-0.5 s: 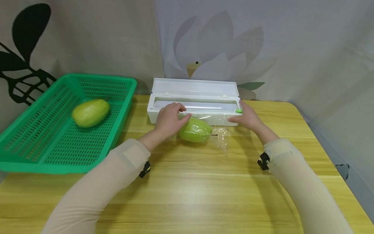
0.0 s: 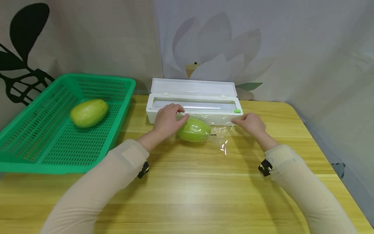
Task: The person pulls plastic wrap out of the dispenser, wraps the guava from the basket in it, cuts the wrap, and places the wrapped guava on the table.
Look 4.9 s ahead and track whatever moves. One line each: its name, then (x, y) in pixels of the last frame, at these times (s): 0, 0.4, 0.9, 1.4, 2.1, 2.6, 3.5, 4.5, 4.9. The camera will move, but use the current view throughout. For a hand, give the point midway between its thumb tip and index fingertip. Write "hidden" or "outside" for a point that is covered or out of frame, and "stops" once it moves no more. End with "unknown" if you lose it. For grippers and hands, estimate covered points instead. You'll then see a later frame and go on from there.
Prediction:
small green slide cutter: (237, 110) (237, 110) (237, 110) (237, 110) (237, 110) (238, 113) (237, 113) (222, 112) (217, 112)
left hand: (183, 114) (182, 115) (181, 116) (183, 115) (220, 107) (233, 110) (231, 113) (217, 113) (212, 112)
right hand: (234, 123) (228, 125) (224, 126) (234, 117) (231, 110) stops

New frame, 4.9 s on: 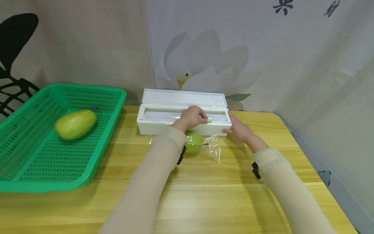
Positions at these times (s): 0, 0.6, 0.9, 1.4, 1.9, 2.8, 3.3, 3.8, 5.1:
small green slide cutter: (209, 121) (195, 120) (192, 120) (188, 120) (175, 119) (164, 118) (153, 118) (150, 118) (148, 117)
left hand: (204, 121) (189, 121) (186, 120) (182, 120) (170, 119) (158, 119) (147, 118) (144, 118) (142, 117)

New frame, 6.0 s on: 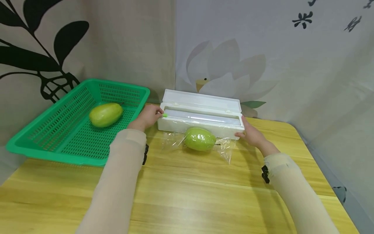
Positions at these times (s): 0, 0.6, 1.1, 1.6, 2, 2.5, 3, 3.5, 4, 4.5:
left hand: (159, 114) (156, 114) (163, 118) (165, 119) (166, 119) (165, 121) (171, 129) (181, 137) (187, 129) (186, 132)
right hand: (236, 124) (236, 124) (235, 125) (234, 135) (232, 137) (230, 138) (232, 145) (234, 151) (212, 131) (199, 139)

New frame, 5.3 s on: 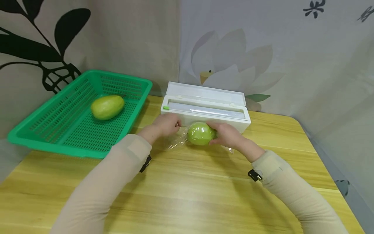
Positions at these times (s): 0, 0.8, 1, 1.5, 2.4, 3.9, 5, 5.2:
clear plastic wrap sheet: (196, 134) (197, 136) (197, 136) (199, 136) (200, 135) (208, 135) stops
right hand: (204, 134) (206, 136) (205, 136) (205, 136) (204, 136) (225, 137) (217, 126) (223, 126)

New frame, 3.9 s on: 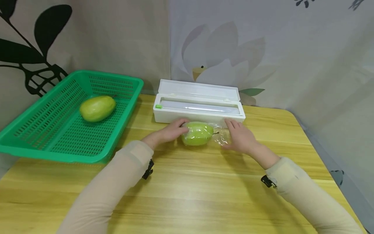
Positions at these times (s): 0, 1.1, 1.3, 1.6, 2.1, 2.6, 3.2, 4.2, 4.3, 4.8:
left hand: (187, 126) (188, 125) (189, 126) (189, 126) (189, 123) (189, 131) (190, 131) (197, 136) (197, 136) (195, 132)
right hand: (220, 133) (212, 123) (218, 122) (211, 132) (203, 134) (202, 132) (202, 133) (201, 136) (202, 137) (204, 131)

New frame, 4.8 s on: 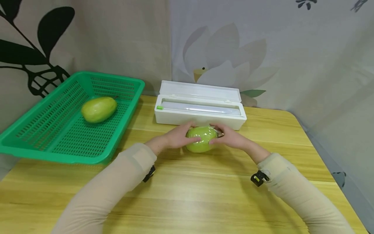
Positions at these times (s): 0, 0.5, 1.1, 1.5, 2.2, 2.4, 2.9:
green pear-shaped guava: (202, 139) (203, 146) (202, 145) (204, 142) (235, 122) (249, 115) (266, 117)
clear plastic wrap sheet: (202, 138) (203, 145) (202, 145) (204, 141) (235, 121) (249, 114) (266, 116)
left hand: (196, 134) (194, 138) (193, 135) (195, 133) (222, 114) (233, 110) (252, 112)
right hand: (205, 133) (208, 127) (208, 142) (209, 140) (239, 118) (253, 110) (269, 111)

